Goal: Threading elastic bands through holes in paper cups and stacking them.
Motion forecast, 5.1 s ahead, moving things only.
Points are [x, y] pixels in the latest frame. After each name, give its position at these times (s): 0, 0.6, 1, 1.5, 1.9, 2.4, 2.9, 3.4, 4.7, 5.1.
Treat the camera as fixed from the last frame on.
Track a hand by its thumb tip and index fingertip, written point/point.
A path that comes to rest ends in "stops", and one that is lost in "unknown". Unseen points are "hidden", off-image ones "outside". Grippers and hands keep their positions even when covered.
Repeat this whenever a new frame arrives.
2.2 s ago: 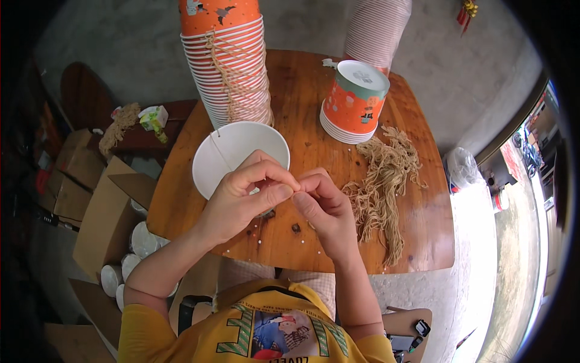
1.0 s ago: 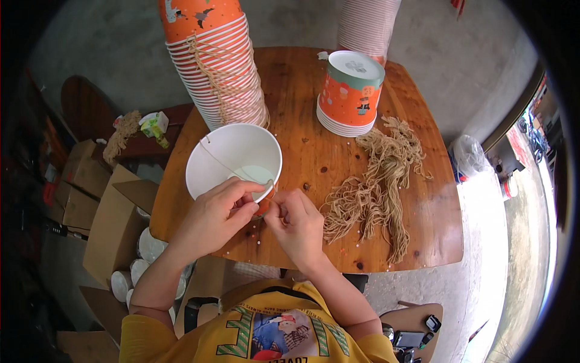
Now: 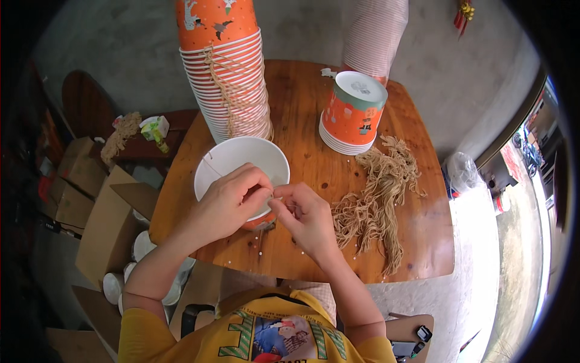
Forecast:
tan elastic string: [220, 174] [281, 180] [279, 181] [296, 184] [297, 187] [298, 189] [283, 202] [289, 195] [287, 194] [283, 197]
left hand: [264, 193]/[262, 191] [275, 195]/[278, 187] [289, 195]/[293, 192] [294, 195]/[295, 198] [293, 199]/[292, 198] [294, 197]/[293, 197] [284, 191]/[291, 191] [285, 198]/[285, 191] [279, 198]/[278, 192] [277, 196]/[276, 191]
right hand: [276, 202]/[280, 197] [294, 191]/[290, 183] [285, 184]/[284, 176] [311, 194]/[310, 188] [301, 193]/[306, 191] [301, 193]/[307, 194] [292, 209]/[290, 201] [294, 206]/[298, 198] [290, 204]/[297, 200] [288, 205]/[296, 201]

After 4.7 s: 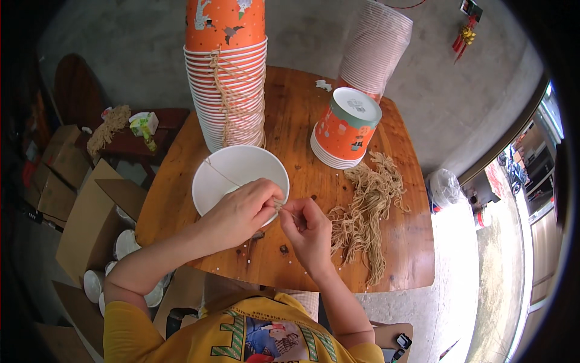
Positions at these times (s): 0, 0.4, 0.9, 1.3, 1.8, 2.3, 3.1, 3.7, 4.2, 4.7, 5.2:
tan elastic string: [279, 205] [275, 209] [275, 210] [277, 208] [281, 204] [280, 206] [282, 204] [280, 209] [280, 213] [272, 218] [269, 218]
left hand: [272, 209]/[271, 203] [270, 207]/[270, 202] [269, 208]/[265, 202] [271, 211]/[270, 201] [275, 210]/[279, 189] [275, 212]/[278, 190] [275, 211]/[281, 191] [274, 211]/[275, 201] [271, 209]/[272, 203] [266, 206]/[264, 202] [246, 208]/[253, 201]
right hand: [282, 215]/[288, 211] [280, 216]/[287, 213] [278, 217]/[284, 215] [280, 214]/[286, 210] [284, 214]/[293, 207] [283, 216]/[291, 213] [286, 218]/[290, 211] [284, 215]/[285, 214] [287, 218]/[289, 217] [276, 232]/[279, 233] [275, 242]/[278, 240]

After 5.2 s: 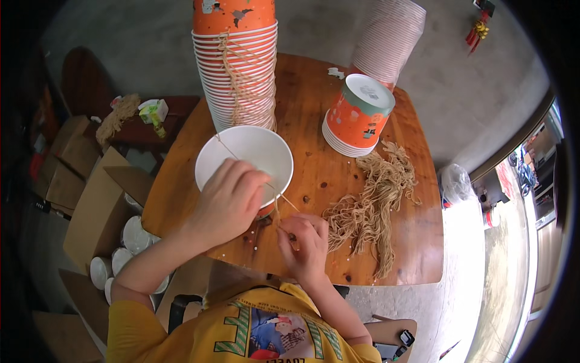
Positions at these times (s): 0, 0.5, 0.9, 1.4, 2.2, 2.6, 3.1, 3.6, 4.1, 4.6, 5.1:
orange paper cup with green base: [245, 170] [253, 172] [283, 167] [292, 172] [299, 143] [294, 64] outside outside outside outside outside
tan elastic string: [277, 203] [268, 204] [272, 226] [270, 222] hidden hidden [322, 20] outside [268, 10] [255, 30] [236, 47]
left hand: [254, 192]/[261, 184] [263, 219]/[272, 221] [255, 204]/[263, 209] [255, 200]/[256, 209] [252, 195]/[247, 141] [256, 107]/[226, 12] unknown
right hand: [283, 229]/[286, 227] [265, 254]/[263, 247] [263, 266]/[253, 257] [261, 263]/[253, 256] [367, 107]/[362, 117] [387, 38]/[374, 42] [387, 12]/[373, 5] outside outside [276, 15]/[280, 10] [272, 40]/[288, 27]

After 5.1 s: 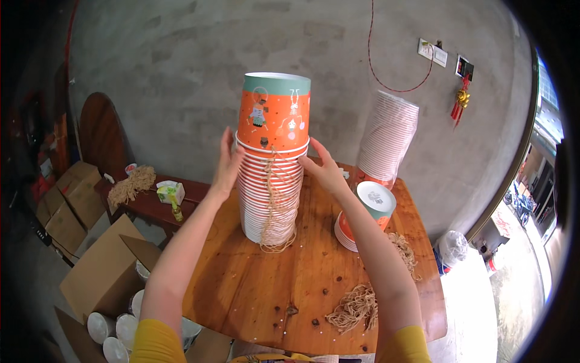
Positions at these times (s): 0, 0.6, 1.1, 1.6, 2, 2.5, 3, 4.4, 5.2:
orange paper cup with green base: [370, 211] [370, 211] [370, 211] [370, 211] [370, 211] [370, 211] [377, 216] [347, 271] [335, 278]
left hand: [238, 143]/[226, 125] [256, 162]/[234, 138] [259, 165]/[232, 138] [248, 156]/[228, 134] [249, 145]/[235, 126] [225, 202]/[219, 181] [293, 284]/[296, 273] [305, 270]/[312, 258] [293, 275]/[307, 270]
right hand: [300, 157]/[311, 141] [298, 157]/[305, 144] [297, 158]/[306, 149] [309, 149]/[317, 141] [303, 145]/[306, 136] [351, 188]/[363, 164] [369, 201]/[370, 193] [352, 302]/[351, 293] [358, 287]/[349, 291]

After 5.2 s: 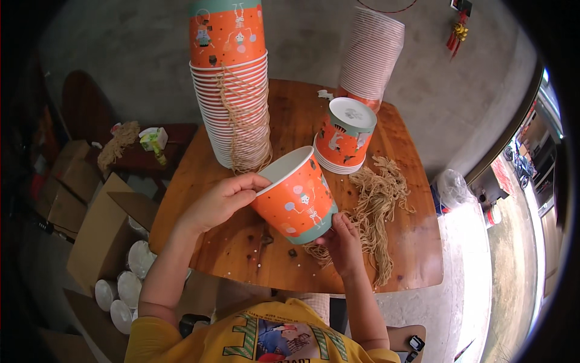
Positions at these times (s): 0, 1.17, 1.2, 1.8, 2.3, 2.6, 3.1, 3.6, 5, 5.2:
orange paper cup with green base: [295, 195] [284, 182] [284, 183] [289, 178] [290, 179] [293, 180] stops
tan elastic string: hidden hidden hidden hidden hidden [367, 199] [354, 197] [309, 244] [307, 212] [308, 210]
left hand: [256, 196]/[272, 190] [281, 206]/[287, 200] [282, 207]/[289, 202] [291, 208]/[295, 203] [297, 213]/[297, 207] [314, 201]/[318, 189] [334, 213]/[339, 222] [288, 249]/[281, 250] [296, 209]/[306, 202] [297, 207]/[307, 200]
right hand: [338, 213]/[328, 218] [310, 219]/[321, 206] [307, 219]/[319, 203] [295, 229]/[298, 217] [376, 214]/[373, 204] [371, 196]/[372, 193] [377, 185]/[378, 179] [342, 244]/[342, 226] [309, 218]/[314, 216] [310, 217]/[314, 214]

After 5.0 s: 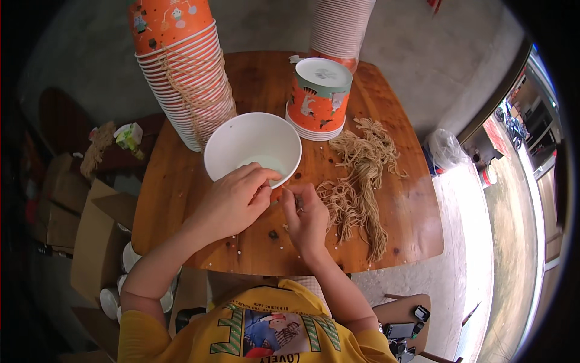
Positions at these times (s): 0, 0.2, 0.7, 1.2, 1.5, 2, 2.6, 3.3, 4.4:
tan elastic string: [282, 188] [283, 186] [282, 180] [284, 164] [283, 163] [295, 166] [306, 180] [290, 187] [296, 183]
left hand: [265, 187]/[276, 178] [266, 185]/[277, 175] [277, 178]/[277, 179] [274, 157]/[274, 153] [279, 176]/[288, 158] [284, 166]/[289, 168] [296, 175]/[294, 183] [291, 175]/[295, 174] [286, 185]/[295, 174]
right hand: [285, 195]/[290, 192] [285, 193]/[290, 190] [284, 188]/[294, 188] [286, 176]/[291, 171] [286, 167]/[282, 173] [308, 187]/[311, 173] [312, 171]/[315, 168] [295, 193]/[298, 188] [295, 188]/[300, 186]

